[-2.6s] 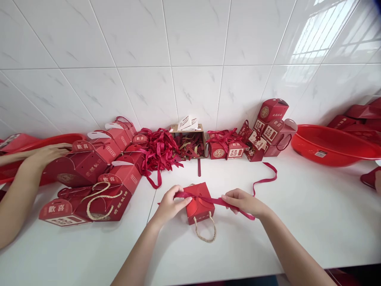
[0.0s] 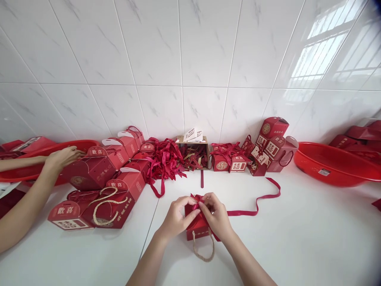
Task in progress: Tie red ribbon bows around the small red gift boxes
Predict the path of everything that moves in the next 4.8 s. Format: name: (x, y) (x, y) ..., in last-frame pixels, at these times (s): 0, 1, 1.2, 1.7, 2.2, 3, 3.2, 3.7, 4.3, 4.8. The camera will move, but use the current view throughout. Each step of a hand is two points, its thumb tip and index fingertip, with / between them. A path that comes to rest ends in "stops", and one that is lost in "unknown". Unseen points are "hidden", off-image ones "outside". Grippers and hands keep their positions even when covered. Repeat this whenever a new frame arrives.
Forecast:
small red gift box with rope handles: (198, 222) (200, 221) (200, 223) (202, 227) stops
red satin ribbon: (198, 203) (202, 202) (204, 204) (204, 213) (199, 216) (197, 220) (197, 222) (198, 222) (197, 220) (203, 217)
left hand: (197, 209)/(197, 210) (197, 203)/(199, 203) (199, 209)/(203, 208) (199, 212)/(205, 214) (196, 212)/(199, 213) (201, 210)/(200, 220) (203, 217)/(197, 223) (200, 223)/(197, 224) (200, 211)/(190, 215) (204, 216)/(203, 218)
right hand: (200, 202)/(202, 204) (203, 206)/(198, 212) (203, 206)/(198, 212) (214, 212)/(205, 207) (205, 214)/(202, 216) (209, 220)/(196, 226) (208, 219)/(197, 227) (208, 219)/(197, 230) (209, 221)/(196, 229) (208, 213)/(209, 216)

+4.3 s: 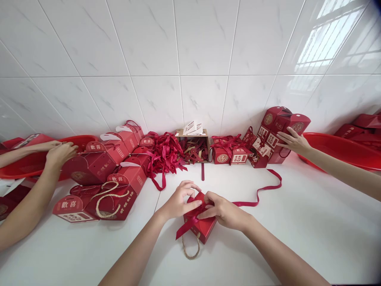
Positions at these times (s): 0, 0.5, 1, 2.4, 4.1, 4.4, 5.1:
small red gift box with rope handles: (201, 220) (203, 221) (204, 218) (206, 217) (226, 135) stops
red satin ribbon: (197, 211) (203, 209) (206, 207) (208, 205) (226, 125) stops
red satin ribbon: (161, 188) (161, 188) (161, 188) (161, 188) (161, 188) (165, 179) (198, 210)
left hand: (200, 203)/(190, 207) (205, 207)/(203, 210) (206, 210)/(203, 207) (207, 206)/(201, 206) (172, 192)/(169, 182) (170, 192)/(170, 189) (185, 256)/(183, 264)
right hand: (209, 213)/(196, 220) (209, 205)/(209, 207) (212, 200)/(213, 193) (220, 190)/(217, 194) (203, 180)/(202, 171) (188, 194)/(187, 194) (206, 170)/(203, 170)

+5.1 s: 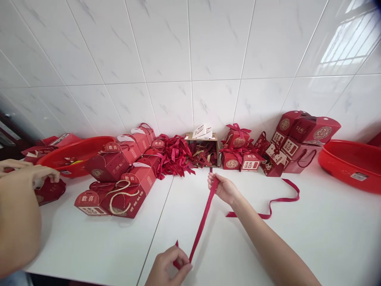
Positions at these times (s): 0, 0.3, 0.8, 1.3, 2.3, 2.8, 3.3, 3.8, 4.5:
small red gift box with rope handles: (117, 200) (117, 200) (123, 201) (176, 217) (199, 222) (201, 224) (206, 228) (202, 231) (206, 233)
red satin ribbon: (204, 216) (214, 217) (246, 195) (231, 206) (235, 218) (223, 217) (221, 206) (222, 206) (199, 217)
left hand: (189, 262)/(187, 270) (188, 279)/(187, 284) (133, 203)/(128, 199) (166, 237)/(160, 247) (197, 212)/(199, 209) (195, 207)/(197, 214) (202, 233)/(193, 223) (184, 219)/(189, 221) (172, 210)/(175, 214)
right hand: (214, 174)/(211, 175) (231, 164)/(229, 165) (267, 157)/(265, 155) (241, 182)/(245, 193) (209, 214)/(219, 223) (204, 206)/(202, 198) (214, 190)/(215, 200) (193, 217)/(195, 228) (206, 205)/(205, 204)

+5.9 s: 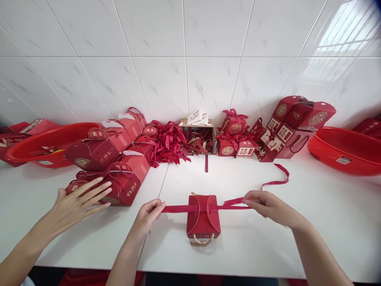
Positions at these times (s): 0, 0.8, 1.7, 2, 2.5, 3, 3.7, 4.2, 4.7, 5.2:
red satin ribbon: (204, 208) (203, 208) (205, 210) (204, 212) (206, 214) (204, 197) (207, 191) (204, 211) stops
left hand: (167, 202)/(154, 218) (183, 218)/(186, 212) (176, 179)/(182, 172) (191, 170)/(197, 155) (199, 174)/(206, 161) (201, 190)/(204, 170) (175, 193)/(177, 184) (169, 208)/(168, 207) (194, 209)/(189, 208) (186, 205)/(182, 205)
right hand: (245, 201)/(250, 210) (225, 214)/(219, 203) (235, 177)/(234, 175) (229, 170)/(226, 170) (231, 170)/(229, 168) (217, 194)/(207, 197) (245, 187)/(240, 182) (252, 201)/(254, 195) (209, 219)/(219, 209) (226, 207)/(234, 221)

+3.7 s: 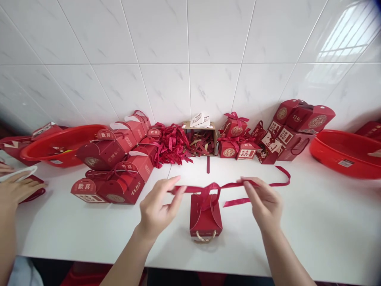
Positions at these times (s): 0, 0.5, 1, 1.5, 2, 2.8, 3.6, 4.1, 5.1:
red satin ribbon: (208, 188) (206, 210) (206, 209) (205, 209) (217, 202) (202, 207) (204, 200) (203, 200) (206, 197)
left hand: (179, 190)/(180, 181) (172, 206)/(171, 205) (196, 207)/(191, 206) (189, 203)/(185, 203) (206, 201)/(205, 195) (193, 205)/(186, 214) (202, 187)/(201, 183) (200, 212)/(200, 208) (198, 193)/(192, 186)
right hand: (245, 185)/(240, 181) (253, 201)/(254, 195) (210, 217)/(220, 208) (227, 206)/(235, 220) (227, 207)/(219, 207) (209, 202)/(205, 207) (204, 203)/(200, 213) (206, 202)/(206, 201) (209, 200)/(204, 206)

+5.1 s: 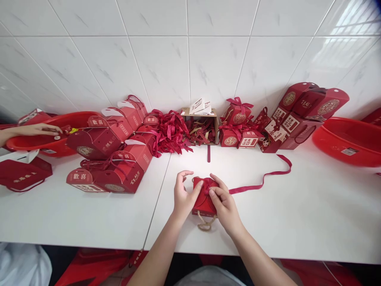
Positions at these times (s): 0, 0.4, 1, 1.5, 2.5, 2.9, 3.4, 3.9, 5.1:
red satin ribbon: (207, 187) (210, 188) (205, 196) (206, 196) (201, 201) (201, 200) (201, 202) (201, 200) (205, 198)
left hand: (199, 183)/(192, 176) (206, 190)/(208, 191) (198, 192)/(203, 193) (199, 193)/(203, 194) (193, 193)/(195, 195) (191, 195)/(192, 196) (199, 201)/(196, 201) (199, 191)/(190, 196) (207, 201)/(202, 198)
right hand: (210, 189)/(204, 195) (215, 189)/(207, 192) (219, 191)/(213, 179) (216, 208)/(213, 198) (212, 205)/(195, 206) (211, 205)/(195, 207) (213, 207)/(195, 210) (212, 203)/(197, 212) (217, 187)/(215, 185)

